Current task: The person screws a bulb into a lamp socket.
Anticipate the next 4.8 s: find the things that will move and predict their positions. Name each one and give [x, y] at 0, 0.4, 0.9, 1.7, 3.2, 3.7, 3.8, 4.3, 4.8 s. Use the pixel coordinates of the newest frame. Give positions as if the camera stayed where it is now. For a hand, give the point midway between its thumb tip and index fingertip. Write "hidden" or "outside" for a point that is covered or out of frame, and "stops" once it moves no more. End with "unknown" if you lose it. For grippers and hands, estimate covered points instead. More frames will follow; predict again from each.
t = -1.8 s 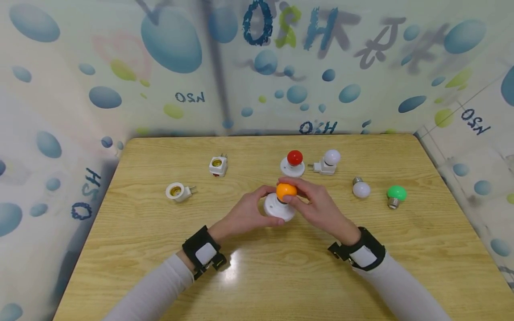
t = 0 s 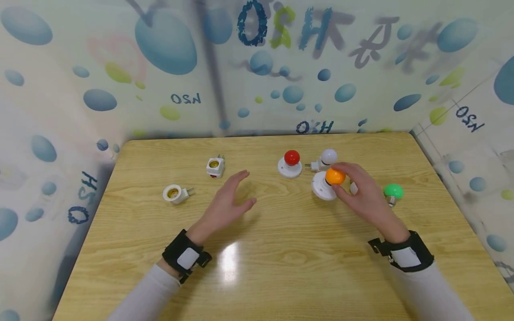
orange bulb in round white socket base: [328, 182] [356, 170] [359, 158] [351, 161] stops
left hand: [247, 186] [243, 187] [240, 189] [239, 189] [209, 160] [211, 163] [212, 165] [210, 168] [218, 172]
right hand: [329, 178] [359, 166] [363, 153] [353, 156] [372, 173] [364, 179] stops

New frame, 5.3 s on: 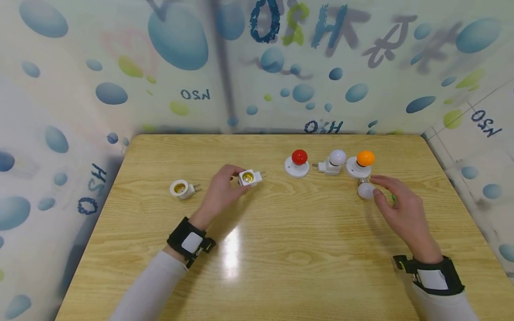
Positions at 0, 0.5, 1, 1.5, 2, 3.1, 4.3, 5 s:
square white plug-in socket with red switch: [250, 178] [268, 197] [273, 209] [274, 212] stops
white bulb: [366, 190] [366, 190] [366, 190] [366, 190] [366, 190] [368, 188] [324, 192] [286, 203]
left hand: [242, 180] [260, 199] [266, 211] [267, 214] [267, 215] [266, 215] [270, 216] [271, 218]
right hand: [369, 185] [368, 187] [364, 191] [369, 189] [372, 183] [364, 187] [321, 193] [280, 205]

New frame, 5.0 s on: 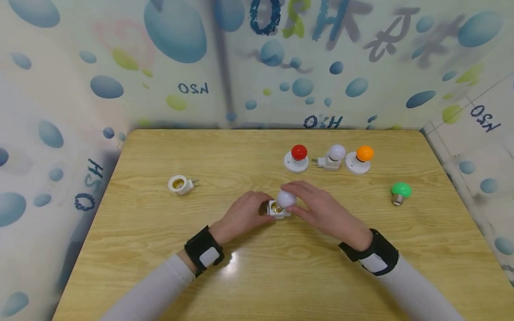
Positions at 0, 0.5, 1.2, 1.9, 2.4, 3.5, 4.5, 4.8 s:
white bulb: [286, 199] [279, 203] stops
right hand: [280, 201] [274, 205] [271, 207] [271, 210] [268, 209] stops

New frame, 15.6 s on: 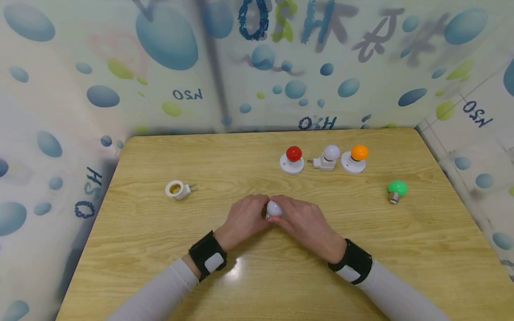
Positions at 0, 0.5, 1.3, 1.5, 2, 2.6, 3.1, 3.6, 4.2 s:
square white plug-in socket with red switch: [272, 215] [272, 216] [270, 203] [270, 202] [272, 204] [265, 185] [258, 164] stops
white bulb: [274, 209] [273, 210] [287, 197] [287, 198] [284, 198] [273, 177] [261, 153] stops
left hand: [269, 215] [270, 215] [271, 204] [270, 203] [272, 204] [253, 193] [231, 194] [229, 194] [220, 191]
right hand: [267, 212] [265, 212] [282, 200] [280, 200] [277, 201] [265, 178] [253, 153] [252, 152] [257, 155]

